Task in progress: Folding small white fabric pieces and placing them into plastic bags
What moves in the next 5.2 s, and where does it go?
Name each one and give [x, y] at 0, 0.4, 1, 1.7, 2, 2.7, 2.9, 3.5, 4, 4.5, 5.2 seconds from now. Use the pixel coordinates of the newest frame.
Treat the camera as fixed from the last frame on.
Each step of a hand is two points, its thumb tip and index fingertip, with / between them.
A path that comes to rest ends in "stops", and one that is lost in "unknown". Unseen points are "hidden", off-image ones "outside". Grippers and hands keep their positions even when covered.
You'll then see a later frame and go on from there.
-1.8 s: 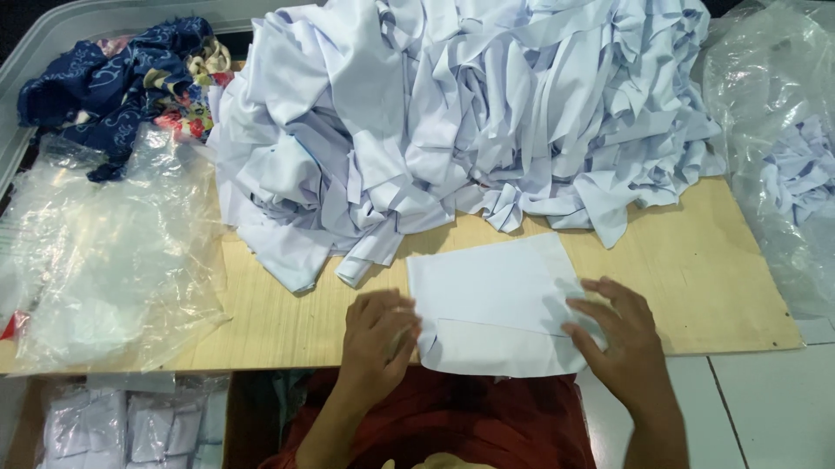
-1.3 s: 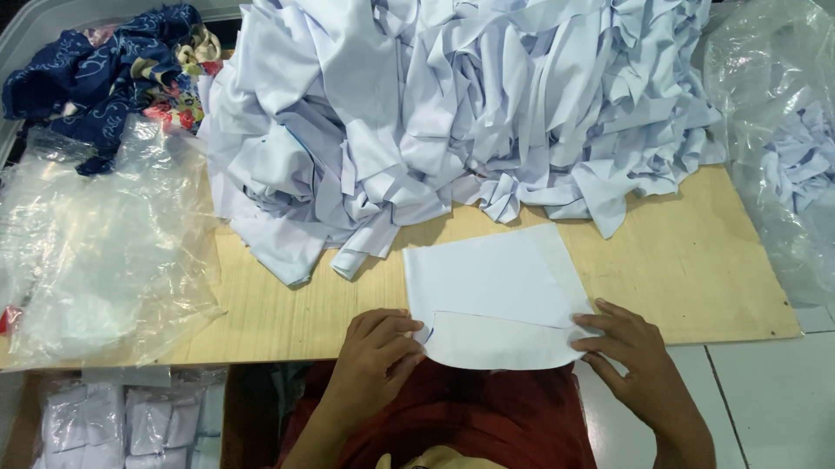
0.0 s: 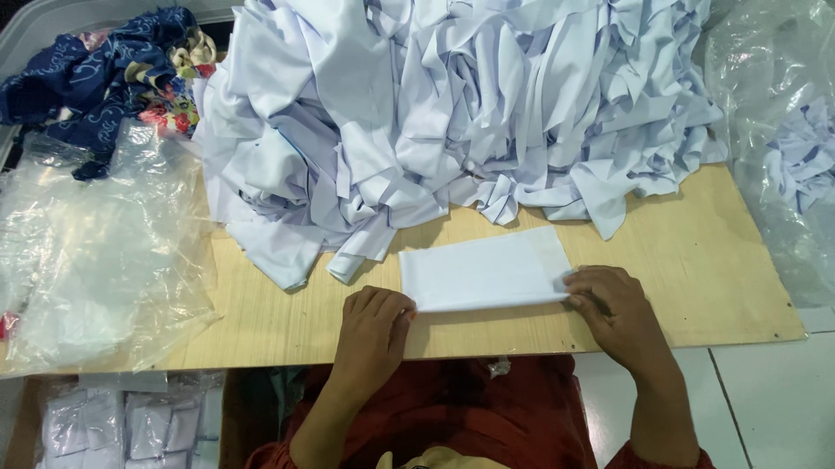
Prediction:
white fabric piece: [485, 271] [484, 266] [484, 265] [484, 265] [482, 264] [484, 261] [488, 270] [485, 282] [489, 279] [467, 283] [466, 281]
left hand: [405, 314]/[413, 314] [409, 282]/[406, 281] [417, 291]/[405, 284] [412, 269]/[405, 257] [411, 272]/[402, 272] [414, 254]/[403, 258] [407, 267]/[402, 272] [507, 334]/[509, 308] [535, 333]/[518, 281] [531, 339]/[508, 278] [467, 301]/[474, 300]
right hand: [572, 299]/[565, 291] [563, 263]/[561, 257] [567, 275]/[567, 261] [551, 249]/[546, 237] [554, 263]/[551, 254] [546, 240]/[546, 240] [567, 245]/[557, 248] [560, 261]/[557, 259] [550, 270]/[551, 258] [507, 270]/[505, 244] [522, 271]/[506, 264]

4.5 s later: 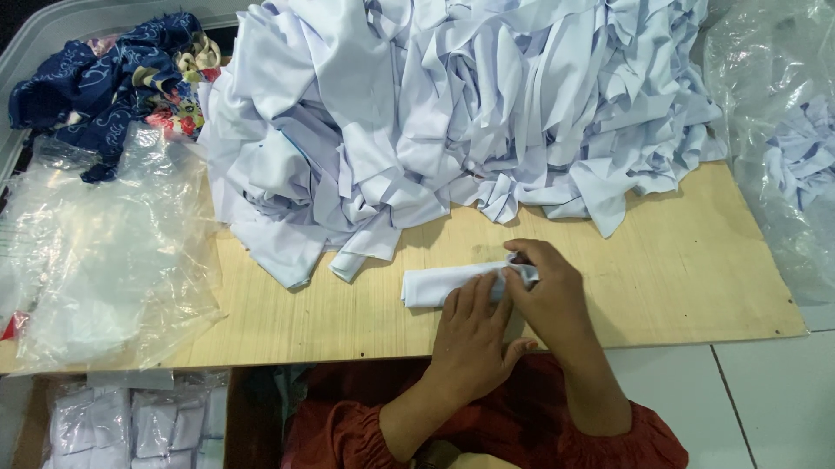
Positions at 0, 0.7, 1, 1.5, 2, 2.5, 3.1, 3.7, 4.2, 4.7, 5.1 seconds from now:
left hand: [533, 339]/[511, 278] [469, 301]/[476, 299] [474, 300]/[477, 301] [451, 309]/[470, 302] [449, 327]/[467, 305] [449, 298]/[460, 289] [459, 261]/[454, 256] [465, 266]/[459, 265] [466, 267]/[457, 258] [477, 272]/[474, 271] [478, 274]/[471, 272]
right hand: [510, 270]/[507, 244] [524, 271]/[508, 264] [534, 298]/[503, 286] [501, 339]/[490, 320] [505, 332]/[490, 325] [480, 315]/[478, 273] [481, 268]/[492, 235] [487, 250]/[497, 242] [491, 258]/[489, 245] [501, 260]/[494, 251] [497, 263]/[491, 259]

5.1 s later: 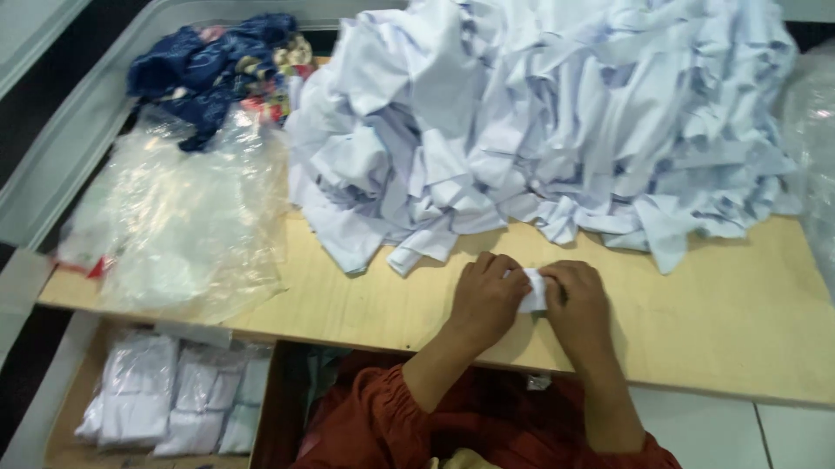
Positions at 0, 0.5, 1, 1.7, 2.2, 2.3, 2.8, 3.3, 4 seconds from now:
white fabric piece: [530, 290] [516, 296] [516, 296] [516, 296] [532, 288] [530, 285] [582, 284] [606, 293] [580, 312]
small clear plastic bag: hidden hidden [214, 235] [409, 287] [459, 295] [459, 293] [478, 294] stops
left hand: [528, 286]/[521, 283] [338, 251]/[343, 248] [182, 246]/[174, 248] [359, 269]/[369, 258] [451, 270]/[459, 240] [452, 284]/[458, 264] [487, 323]/[470, 279] [541, 315]/[527, 316] [547, 316]/[538, 320]
right hand: [547, 279]/[542, 274] [397, 247]/[393, 244] [238, 213]/[233, 209] [420, 322]/[414, 315] [541, 287]/[554, 256] [538, 283]/[551, 253] [593, 286]/[596, 284] [617, 296]/[625, 288] [584, 317]/[584, 302]

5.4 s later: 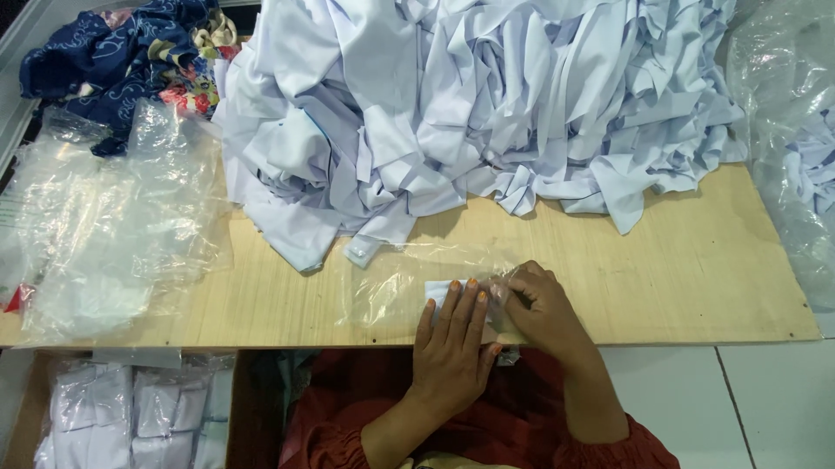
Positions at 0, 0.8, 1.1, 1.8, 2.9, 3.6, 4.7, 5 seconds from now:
white fabric piece: [454, 302] [439, 304] [423, 306] [420, 312] [385, 309] [381, 309] [381, 309] [349, 308]
small clear plastic bag: [428, 289] [424, 293] [419, 296] [424, 303] [408, 302] [432, 297] [433, 291] [398, 291]
left hand: [498, 343]/[484, 297] [471, 344]/[445, 292] [471, 344]/[446, 294] [469, 344]/[438, 290] [443, 343]/[410, 292] [447, 343]/[412, 288] [423, 321]/[413, 280] [384, 312]/[373, 273]
right hand: [497, 289]/[487, 293] [469, 316]/[460, 297] [456, 330]/[454, 294] [468, 336]/[452, 312] [432, 340]/[461, 331] [497, 305]/[473, 294] [469, 308]/[456, 278] [427, 301]/[413, 276]

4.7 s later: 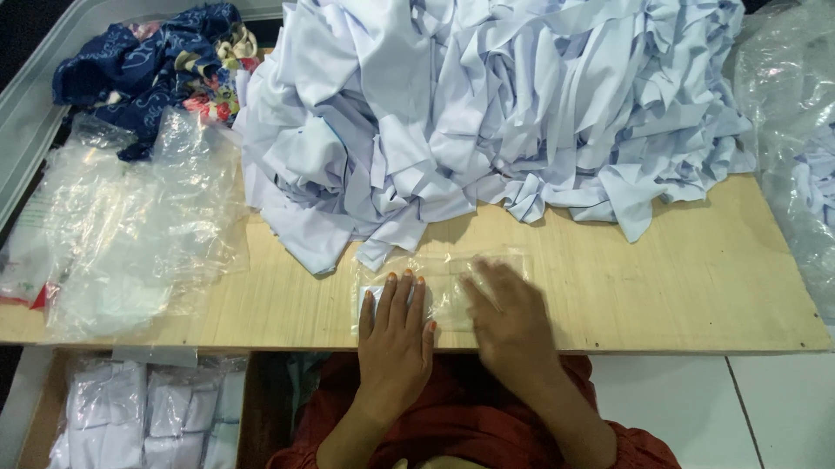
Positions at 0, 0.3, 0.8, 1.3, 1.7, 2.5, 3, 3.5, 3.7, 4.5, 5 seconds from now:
white fabric piece: [390, 309] [359, 307] [330, 300] [330, 300] [330, 300] [330, 300] [330, 300] [330, 300] [330, 300] [356, 288] [333, 291]
small clear plastic bag: [441, 292] [407, 292] [381, 286] [381, 286] [381, 286] [381, 286] [381, 286] [381, 286] [381, 286] [418, 274] [393, 282]
long white fabric piece: hidden hidden hidden [446, 142] [483, 155] [528, 261] [541, 259] [588, 248] stops
left hand: [430, 322]/[422, 281] [392, 312]/[382, 274] [391, 249]/[392, 231] [439, 164]/[443, 142] [486, 162]/[486, 132] [475, 272]/[474, 242] [468, 280]/[460, 231] [451, 251]/[450, 242] [458, 225]/[456, 217] [445, 315]/[442, 271] [412, 300]/[411, 283]
right hand: [476, 310]/[464, 280] [435, 303]/[422, 278] [456, 227]/[447, 221] [447, 155]/[450, 158] [494, 139]/[495, 136] [573, 244]/[574, 235] [551, 258]/[541, 246] [501, 259]/[497, 228] [460, 234]/[453, 210] [450, 209]/[433, 172] [507, 175]/[501, 153]

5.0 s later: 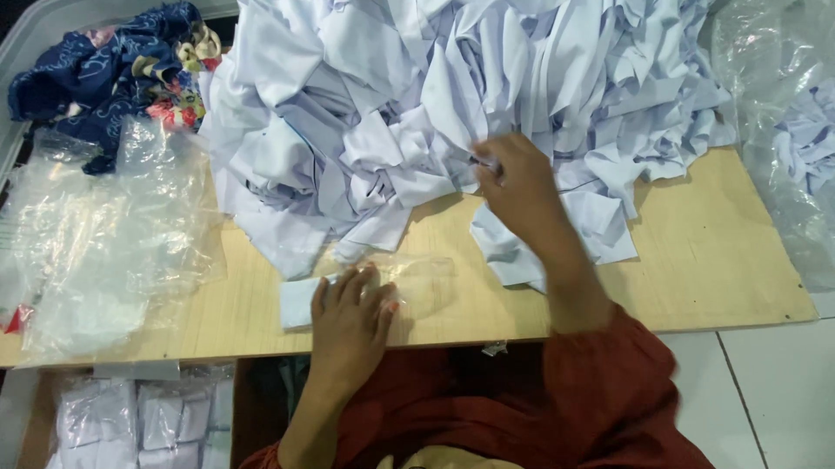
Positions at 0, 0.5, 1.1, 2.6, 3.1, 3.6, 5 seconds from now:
small clear plastic bag: [369, 289] [351, 290] stops
long white fabric piece: [555, 237] [535, 251] [570, 249] [568, 275] [637, 271] [632, 267] [516, 274]
left hand: [391, 305]/[391, 286] [471, 277]/[475, 257] [455, 229]/[473, 215] [408, 265]/[409, 266] [407, 232]/[401, 230] [474, 301]/[480, 282] [561, 337]/[564, 291]
right hand: [479, 171]/[471, 149] [596, 229]/[608, 208] [689, 214]/[703, 213] [740, 263]/[742, 262] unknown

